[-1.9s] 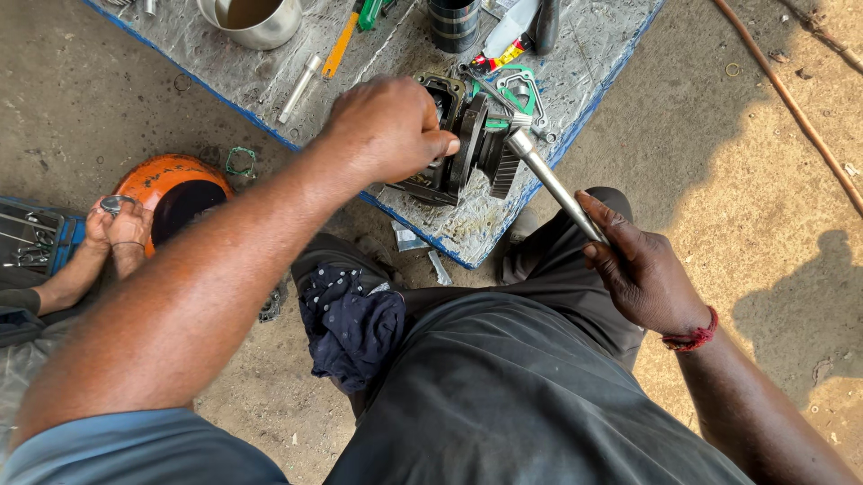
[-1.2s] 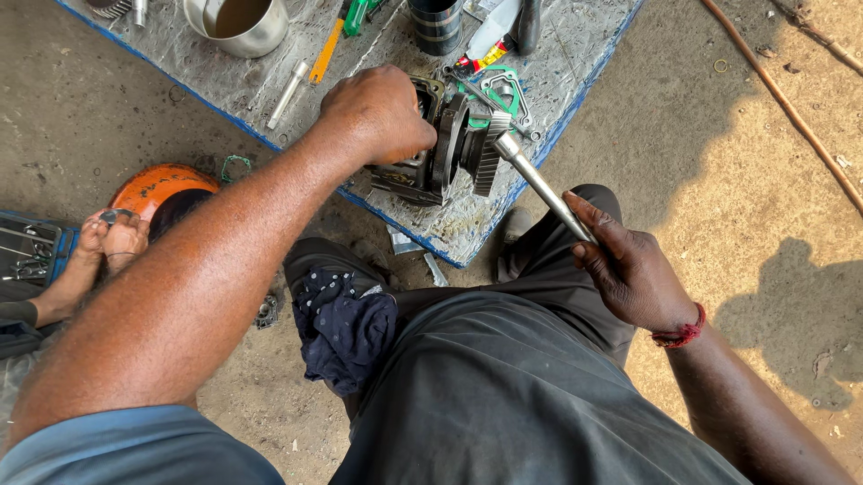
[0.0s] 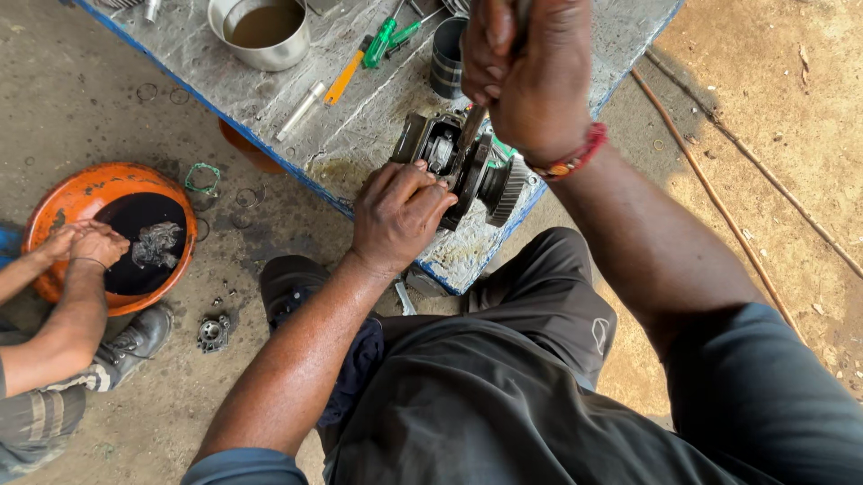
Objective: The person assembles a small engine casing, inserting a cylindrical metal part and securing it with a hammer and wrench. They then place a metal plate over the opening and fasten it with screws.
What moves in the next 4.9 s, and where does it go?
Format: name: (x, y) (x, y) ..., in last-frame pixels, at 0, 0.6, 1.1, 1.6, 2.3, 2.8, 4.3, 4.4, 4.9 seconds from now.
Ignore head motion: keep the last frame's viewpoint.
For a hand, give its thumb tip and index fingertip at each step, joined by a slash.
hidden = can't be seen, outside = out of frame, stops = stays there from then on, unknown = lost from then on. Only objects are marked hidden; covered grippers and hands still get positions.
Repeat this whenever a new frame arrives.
long steel socket wrench: (502, 57) (511, 29) (503, 32) outside outside (628, 70) (501, 0) (463, 21) outside
left hand: (454, 197)/(442, 188) (465, 198)/(453, 174) (458, 195)/(454, 173) (459, 195)/(451, 179) (451, 174)/(444, 157) (457, 163)/(442, 144) (430, 178)/(395, 129) stops
right hand: outside/(505, 58) (558, 5)/(488, 63) outside/(492, 49) (545, 10)/(491, 58) outside/(529, 23) (647, 88)/(584, 130) outside outside outside

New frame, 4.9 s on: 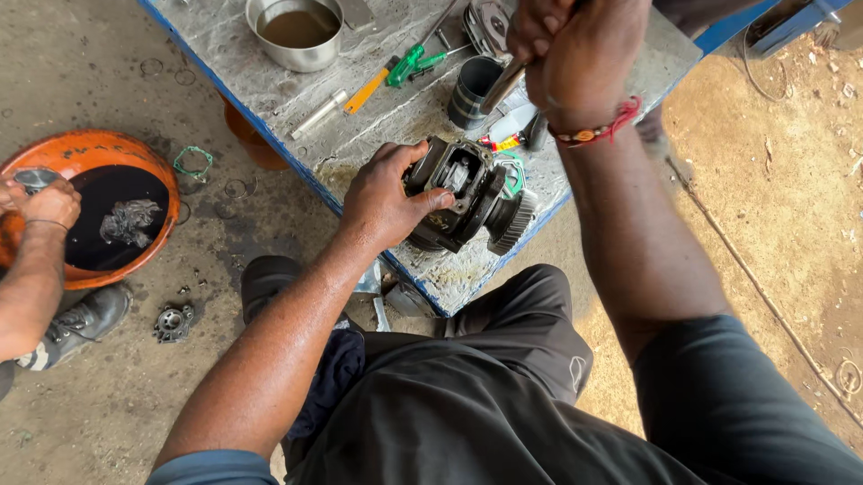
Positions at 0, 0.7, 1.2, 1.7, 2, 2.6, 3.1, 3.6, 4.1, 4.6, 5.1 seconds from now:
long steel socket wrench: (546, 34) (479, 48) (644, 81) (699, 136) (655, 102) (503, 54) (515, 43) (544, 66) (483, 105) (573, 102) (519, 81)
left hand: (451, 203)/(423, 151) (453, 202)/(425, 150) (490, 157)/(493, 146) (424, 119)/(420, 118) (395, 148)/(390, 126) (455, 209)/(426, 148) (454, 208)/(426, 145) (449, 212)/(428, 142) stops
right hand: outside/(531, 40) (507, 3)/(482, 59) (697, 71)/(624, 113) (737, 144)/(660, 177) (723, 90)/(642, 103) outside/(514, 58) (579, 45)/(492, 60) (593, 84)/(496, 118) (562, 83)/(477, 131) (586, 127)/(495, 159) (588, 76)/(496, 130)

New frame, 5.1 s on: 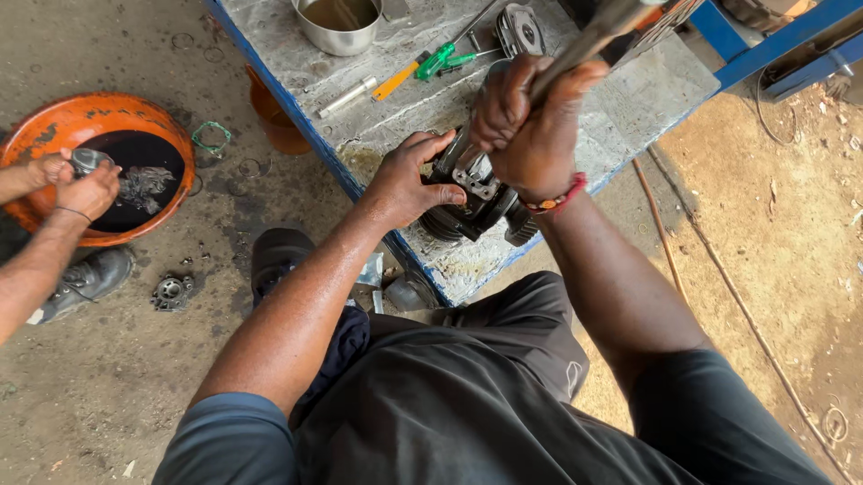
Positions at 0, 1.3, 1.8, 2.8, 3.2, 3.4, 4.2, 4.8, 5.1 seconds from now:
long steel socket wrench: (553, 74) (738, 153) (630, 155) (515, 150) stops
dark engine casing with gear: (475, 193) (497, 204) stops
dark blue dotted rag: (344, 348) (344, 348) (344, 348) (327, 290) (542, 141) (468, 198) (543, 133) (480, 166) (587, 35)
left hand: (465, 203)/(453, 132) (495, 144)/(473, 94) (508, 132)/(476, 104) (315, 302)/(300, 262) (562, 351)/(563, 317) (467, 295)/(469, 278) (384, 318)/(389, 305) (377, 309)/(381, 298) (335, 316)/(340, 306)
right hand: (632, 67)/(531, 116) (751, 161)/(667, 191) (605, 161)/(595, 170) (533, 284)/(493, 219) (500, 181)/(505, 131) (468, 206)/(467, 142) (541, 97)/(550, 113) (499, 171)/(481, 121) (568, 62)/outside

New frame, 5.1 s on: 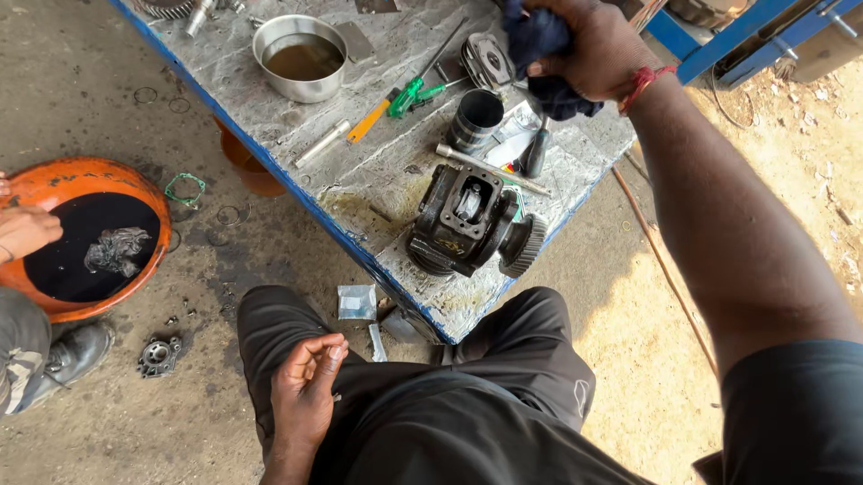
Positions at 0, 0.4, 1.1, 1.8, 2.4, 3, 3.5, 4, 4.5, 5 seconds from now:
dark blue dotted rag: (546, 57) (434, 278) (373, 300) (365, 309) (243, 329) (316, 364) (363, 387) (385, 414) stops
silver rectangular gasket: hidden hidden hidden (518, 197) (518, 197) (516, 208) (554, 123) (497, 188) (509, 177) (487, 198)
left hand: (340, 350)/(343, 340) (374, 325)/(374, 294) (360, 288)/(356, 272) (357, 289)/(357, 276) (450, 108)/(447, 108) (396, 116)/(400, 116) (376, 408)/(356, 378) (429, 270)/(411, 234) (521, 237)/(497, 192) (492, 240)/(479, 213)
right hand: (533, 81)/(527, 22) (455, 324)/(407, 316) (486, 165)/(484, 162) (556, 130)/(549, 136) (589, 177)/(583, 180) (528, 207)/(537, 211) (574, 135)/(584, 98) (520, 156)/(521, 156) (529, 154)/(533, 154) (498, 177)/(501, 170)

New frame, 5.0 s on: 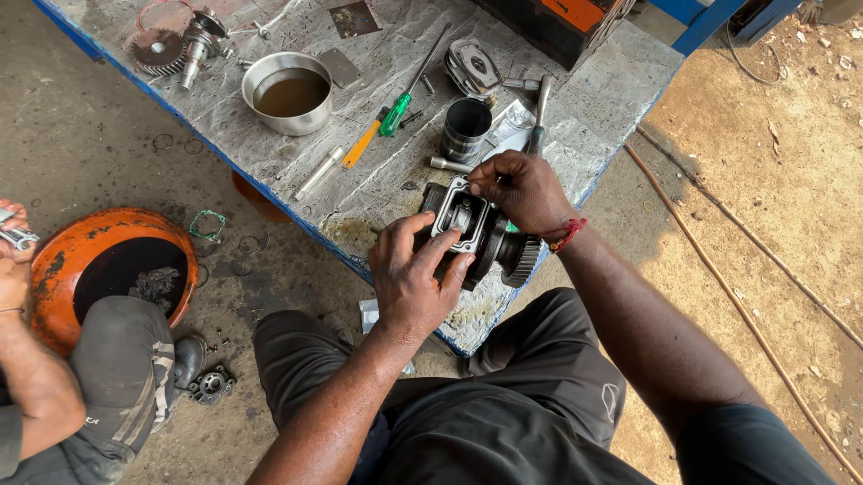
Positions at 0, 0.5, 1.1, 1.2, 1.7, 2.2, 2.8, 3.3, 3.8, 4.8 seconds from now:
silver rectangular gasket: (460, 216) (459, 215) (453, 213) (449, 209) (433, 224) stops
square metal cover plate: (338, 67) (338, 67) (338, 67) (338, 67) (338, 67) (375, 73) (242, 220) (263, 270) (265, 264) (277, 260)
round steel bowl: (289, 93) (289, 93) (289, 93) (289, 93) (289, 93) (289, 93) (281, 118) (309, 118) stops
small steel crankshaft: (198, 46) (198, 46) (198, 46) (198, 46) (198, 46) (198, 46) (198, 46) (198, 46) (198, 46) (210, 77)
left hand: (470, 257)/(454, 231) (462, 255)/(448, 233) (460, 258)/(442, 226) (451, 262)/(428, 224) (338, 257)/(321, 242) (282, 245)/(277, 241) (214, 219)/(228, 188) (249, 253)/(257, 253) (258, 247)/(266, 248) (269, 242)/(277, 244)
right hand: (474, 188)/(476, 180) (472, 188)/(472, 183) (477, 187)/(477, 185) (480, 172)/(478, 171) (337, 84)/(345, 68) (374, 71)/(382, 64) (262, 138)/(255, 105) (310, 151)/(295, 118) (277, 95)/(263, 82) (291, 75)/(292, 67)

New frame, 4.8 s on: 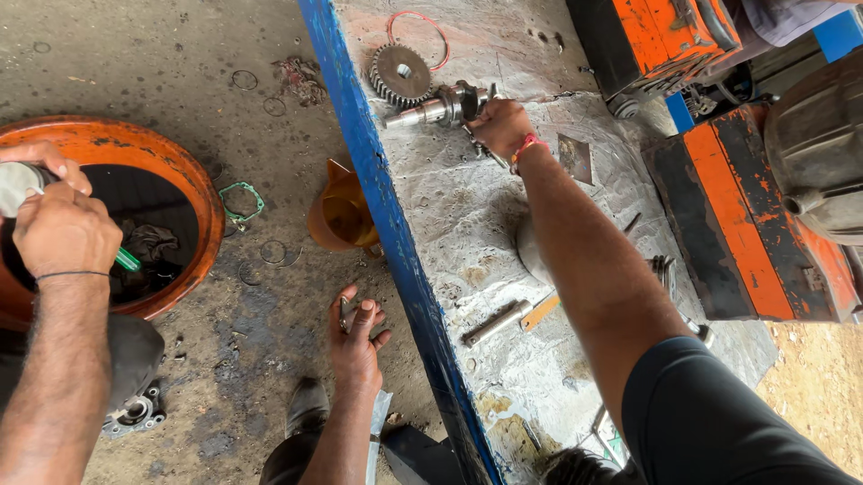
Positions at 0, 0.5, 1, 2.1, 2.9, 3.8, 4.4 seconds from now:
square metal cover plate: (351, 319) (354, 315) (353, 319) (359, 312) (355, 313) (348, 296) (670, 470)
small steel screws: (484, 150) (484, 150) (461, 189) (449, 200) (473, 212) (493, 216) outside
left hand: (367, 304)/(351, 291) (372, 303)/(355, 290) (370, 301)/(355, 289) (376, 300)/(361, 286) (375, 298)/(359, 284) (366, 285)/(352, 272) (644, 401)/(710, 401)
right hand: (471, 130)/(474, 123) (461, 109)/(462, 105) (463, 188)/(461, 182) (450, 189)/(445, 186) (478, 204)/(477, 203) (490, 214)/(486, 208) outside

